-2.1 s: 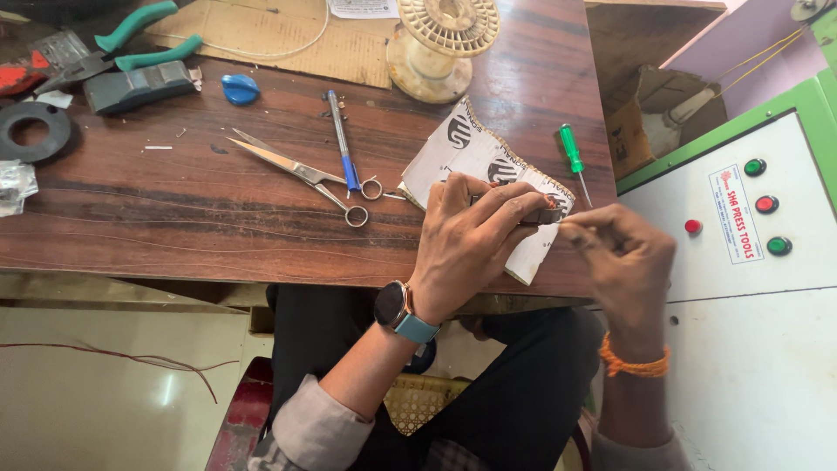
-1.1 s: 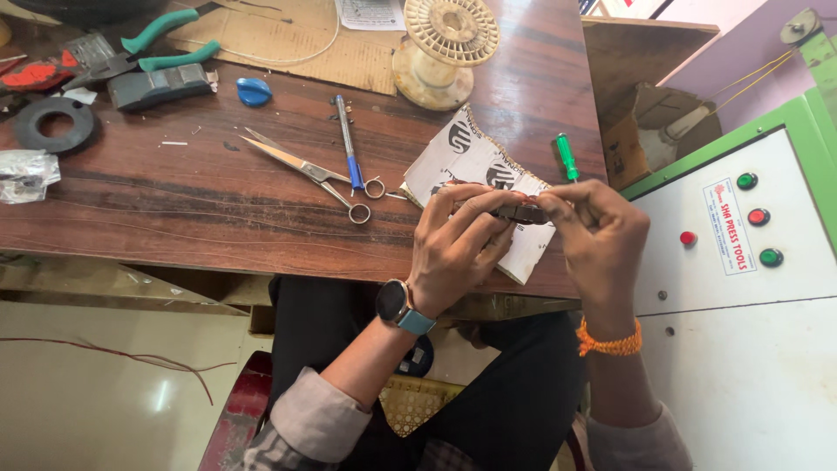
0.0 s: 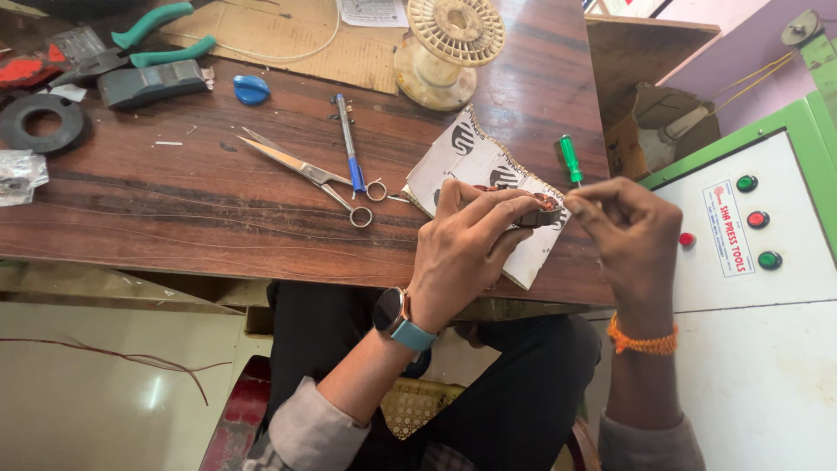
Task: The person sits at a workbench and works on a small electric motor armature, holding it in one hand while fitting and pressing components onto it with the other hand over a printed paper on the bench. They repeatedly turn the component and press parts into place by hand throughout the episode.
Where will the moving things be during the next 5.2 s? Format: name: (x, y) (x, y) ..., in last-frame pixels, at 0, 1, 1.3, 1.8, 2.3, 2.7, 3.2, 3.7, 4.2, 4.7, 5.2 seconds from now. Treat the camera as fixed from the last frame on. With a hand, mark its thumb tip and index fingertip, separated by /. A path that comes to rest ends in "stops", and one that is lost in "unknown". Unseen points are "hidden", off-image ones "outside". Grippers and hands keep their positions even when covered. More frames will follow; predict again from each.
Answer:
left hand: (529, 231)/(536, 199) (513, 233)/(503, 230) (508, 220)/(496, 226) (518, 221)/(511, 209) (524, 229)/(537, 192) (522, 229)/(535, 193) (510, 225)/(525, 192) (506, 275)/(521, 256) (507, 223)/(488, 223) (512, 219)/(521, 203) (541, 233)/(545, 198)
right hand: (570, 203)/(575, 197) (551, 246)/(550, 240) (540, 194)/(550, 187) (522, 168)/(526, 164) (562, 188)/(568, 181) (552, 228)/(556, 221) (524, 255)/(521, 247) (505, 282)/(506, 271) (534, 209)/(540, 201) (543, 178)/(544, 178) (561, 241)/(561, 235)

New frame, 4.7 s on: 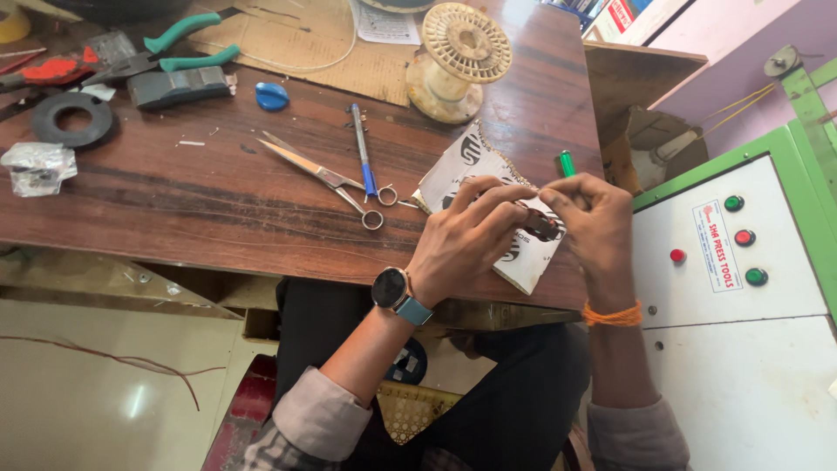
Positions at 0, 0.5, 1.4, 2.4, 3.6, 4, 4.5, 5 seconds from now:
left hand: (514, 230)/(522, 214) (541, 244)/(546, 210) (529, 263)/(527, 248) (543, 252)/(559, 211) (528, 270)/(539, 256) (526, 265)/(529, 256) (530, 241)/(519, 241) (536, 241)/(539, 206)
right hand: (543, 192)/(544, 192) (559, 252)/(559, 247) (541, 282)/(543, 275) (571, 198)/(573, 194) (521, 293)/(522, 284) (535, 282)/(532, 277) (561, 208)/(562, 205) (531, 184)/(530, 182)

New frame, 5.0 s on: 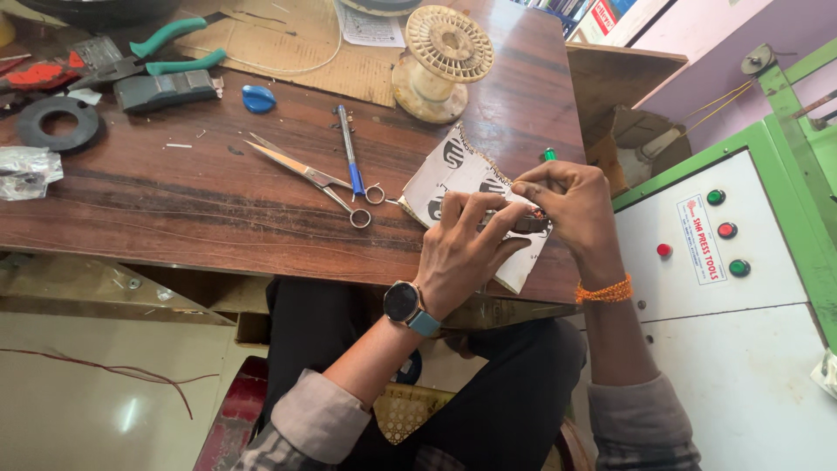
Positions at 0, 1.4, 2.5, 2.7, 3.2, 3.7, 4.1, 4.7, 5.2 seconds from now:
left hand: (523, 240)/(525, 205) (504, 284)/(508, 261) (528, 247)/(538, 215) (521, 246)/(533, 215) (497, 258)/(543, 247) (496, 249)/(490, 243) (505, 241)/(490, 242) (522, 242)/(516, 205) (520, 245)/(515, 211)
right hand: (517, 185)/(516, 182) (507, 302)/(503, 296) (543, 199)/(548, 196) (561, 236)/(566, 233) (506, 278)/(506, 269) (529, 272)/(532, 265) (531, 203)/(532, 202) (515, 183)/(514, 180) (553, 262)/(551, 256)

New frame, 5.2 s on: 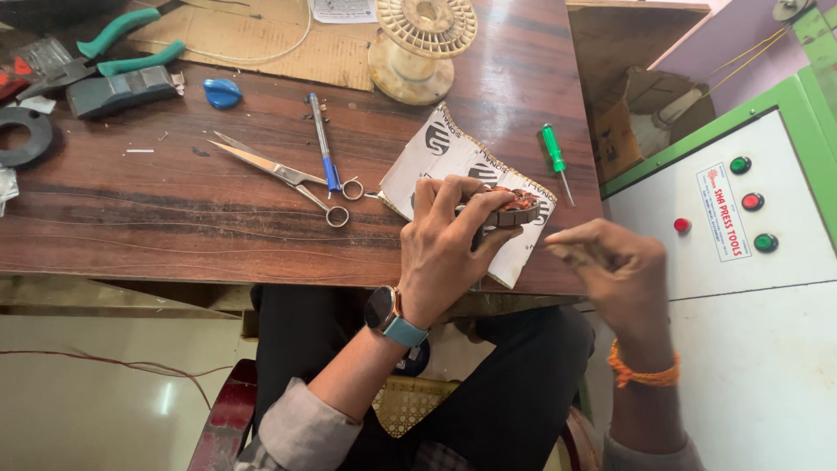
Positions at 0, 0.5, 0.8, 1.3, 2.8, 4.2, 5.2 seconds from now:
left hand: (517, 231)/(509, 195) (465, 227)/(515, 217) (479, 266)/(489, 249) (484, 222)/(467, 220) (506, 232)/(497, 191) (497, 225)/(481, 221) (516, 229)/(508, 192)
right hand: (555, 246)/(554, 240) (486, 266)/(482, 254) (487, 278)/(485, 265) (513, 190)/(515, 186) (529, 217)/(532, 215) (532, 199)/(539, 193) (535, 231)/(538, 223)

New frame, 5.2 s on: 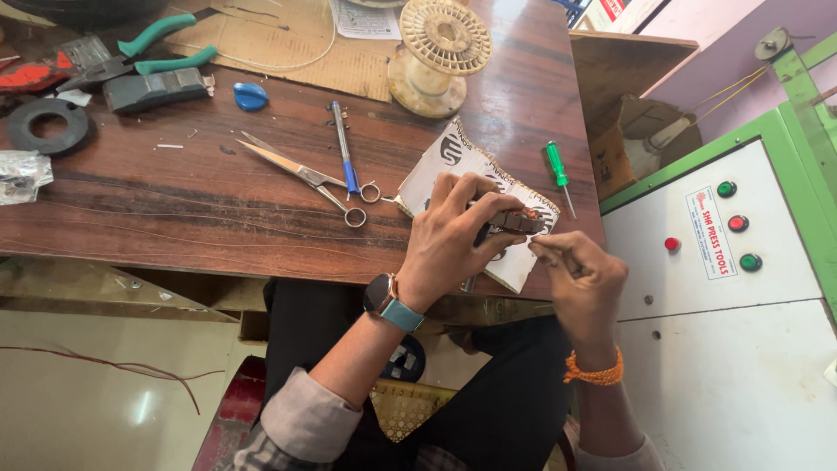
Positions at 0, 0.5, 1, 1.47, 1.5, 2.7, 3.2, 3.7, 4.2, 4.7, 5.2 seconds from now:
left hand: (520, 241)/(514, 205) (502, 262)/(509, 256) (498, 236)/(485, 231) (526, 250)/(535, 211) (526, 248)/(534, 210) (503, 259)/(496, 247) (497, 239)/(488, 233) (523, 243)/(540, 212) (511, 239)/(522, 212) (491, 275)/(519, 256) (500, 239)/(489, 235)
right hand: (537, 244)/(540, 236) (508, 284)/(508, 272) (528, 207)/(535, 201) (547, 202)/(550, 199) (550, 204)/(553, 202) (507, 287)/(509, 278) (524, 201)/(532, 195) (559, 201)/(562, 197) (532, 246)/(533, 239) (492, 286)/(490, 274) (543, 220)/(549, 214)

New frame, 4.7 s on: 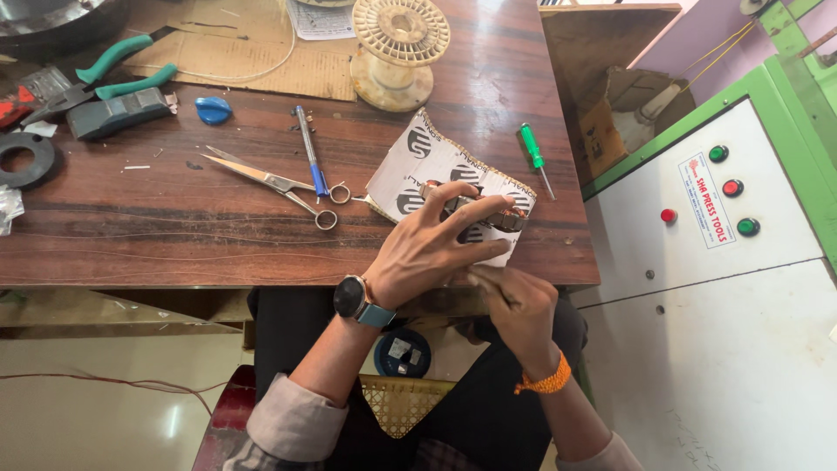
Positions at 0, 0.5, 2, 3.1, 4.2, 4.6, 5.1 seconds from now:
left hand: (476, 266)/(500, 245) (479, 230)/(467, 227) (492, 232)/(498, 201) (479, 238)/(498, 196) (459, 277)/(487, 244) (475, 230)/(462, 230) (476, 227)/(465, 226)
right hand: (479, 277)/(476, 265) (520, 207)/(526, 200) (516, 237)/(520, 235) (510, 257)/(498, 244) (466, 280)/(464, 267) (518, 226)/(517, 215) (496, 176)/(501, 176)

